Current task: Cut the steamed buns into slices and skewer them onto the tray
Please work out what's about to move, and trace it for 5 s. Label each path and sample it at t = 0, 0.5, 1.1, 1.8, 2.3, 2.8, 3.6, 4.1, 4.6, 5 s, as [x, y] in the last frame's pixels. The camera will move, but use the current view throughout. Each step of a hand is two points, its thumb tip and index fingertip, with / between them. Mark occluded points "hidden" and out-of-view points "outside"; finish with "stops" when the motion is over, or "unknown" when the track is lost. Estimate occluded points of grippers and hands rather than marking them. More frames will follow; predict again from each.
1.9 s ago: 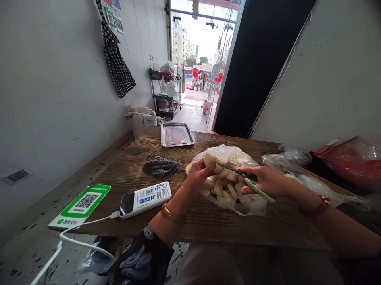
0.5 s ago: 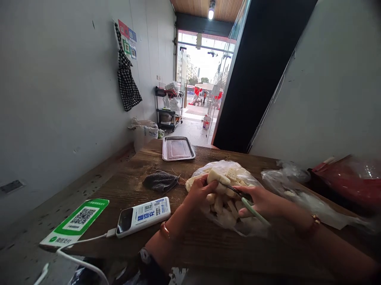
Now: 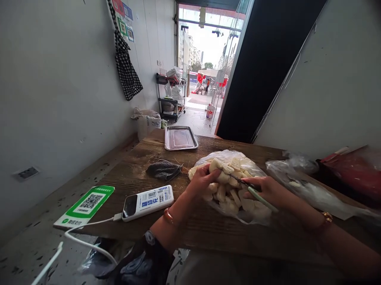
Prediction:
green-handled scissors: [248, 188] [247, 190] [244, 189] [240, 187] [238, 186] [243, 184] [253, 191] [250, 191] stops
single steamed bun: [220, 170] [221, 172] [223, 173] [223, 173] [222, 177] [214, 168] [215, 163] stops
left hand: [222, 171]/[223, 169] [217, 166]/[221, 167] [223, 172]/[224, 171] [222, 170]/[222, 173] [224, 173]/[219, 179] [212, 162]/[216, 162] [213, 165]/[215, 160] [218, 169]/[215, 162] stops
right hand: [241, 195]/[235, 185] [241, 201]/[235, 181] [235, 198]/[230, 180] [235, 197]/[230, 182] [232, 193]/[231, 192] [236, 190]/[239, 194] [246, 208]/[240, 179] [245, 211]/[239, 182] [245, 210]/[237, 183] [241, 199]/[237, 191]

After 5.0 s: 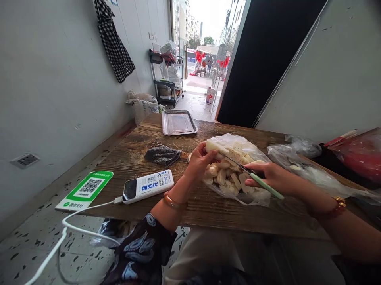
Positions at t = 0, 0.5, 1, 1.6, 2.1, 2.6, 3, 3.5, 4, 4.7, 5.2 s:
green-handled scissors: [250, 173] [250, 171] [248, 173] [251, 171] [248, 174] [244, 172] [246, 171] [245, 172] [240, 171] [237, 170] [233, 169]
left hand: [218, 151]/[214, 146] [215, 149]/[217, 148] [219, 152]/[218, 148] [218, 153]/[220, 149] [217, 152]/[219, 150] [222, 155]/[222, 154] [222, 156]/[223, 154] [217, 150]/[218, 154] [220, 152]/[220, 156] [219, 152]/[217, 159] [218, 154]/[213, 161]
right hand: [242, 182]/[237, 174] [241, 179]/[239, 168] [241, 188]/[236, 166] [241, 179]/[238, 168] [242, 185]/[237, 168] [236, 184]/[231, 164] [238, 179]/[234, 170] [238, 180]/[236, 166] [232, 181]/[228, 167] [229, 177]/[227, 172] [224, 176]/[229, 180]

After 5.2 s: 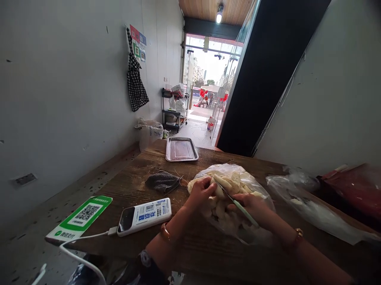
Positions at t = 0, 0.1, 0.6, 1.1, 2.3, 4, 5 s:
green-handled scissors: [233, 200] [233, 201] [251, 222] [289, 187] [279, 150] hidden [252, 226]
plastic bag of bun slices: [231, 203] [231, 203] [231, 203] [231, 203] [242, 192] [231, 197] [229, 197]
left hand: [219, 184]/[214, 190] [217, 182]/[214, 186] [212, 182]/[213, 175] [217, 184]/[219, 180] [232, 186]/[231, 177] [221, 165]/[213, 153] [216, 156]/[212, 158]
right hand: [225, 207]/[230, 213] [224, 207]/[234, 216] [246, 227]/[242, 232] [276, 189]/[278, 181] [266, 156]/[270, 149] unknown

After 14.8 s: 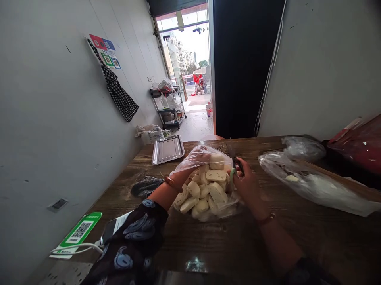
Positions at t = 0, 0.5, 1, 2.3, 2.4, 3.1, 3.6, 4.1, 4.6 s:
green-handled scissors: [233, 165] [232, 167] [232, 166] [233, 165] [235, 164] [241, 169] [242, 168] [239, 165] [247, 162]
pair of whole steamed buns: hidden hidden hidden [188, 174] [187, 174] [165, 170] [153, 150] [166, 162] [165, 167]
right hand: [231, 170]/[235, 159] [229, 171]/[232, 159] [230, 172]/[231, 159] [229, 172]/[232, 159] [230, 170]/[235, 159] [232, 170]/[238, 160] [232, 170]/[238, 161] [233, 168]/[237, 159] [241, 165]/[251, 152]

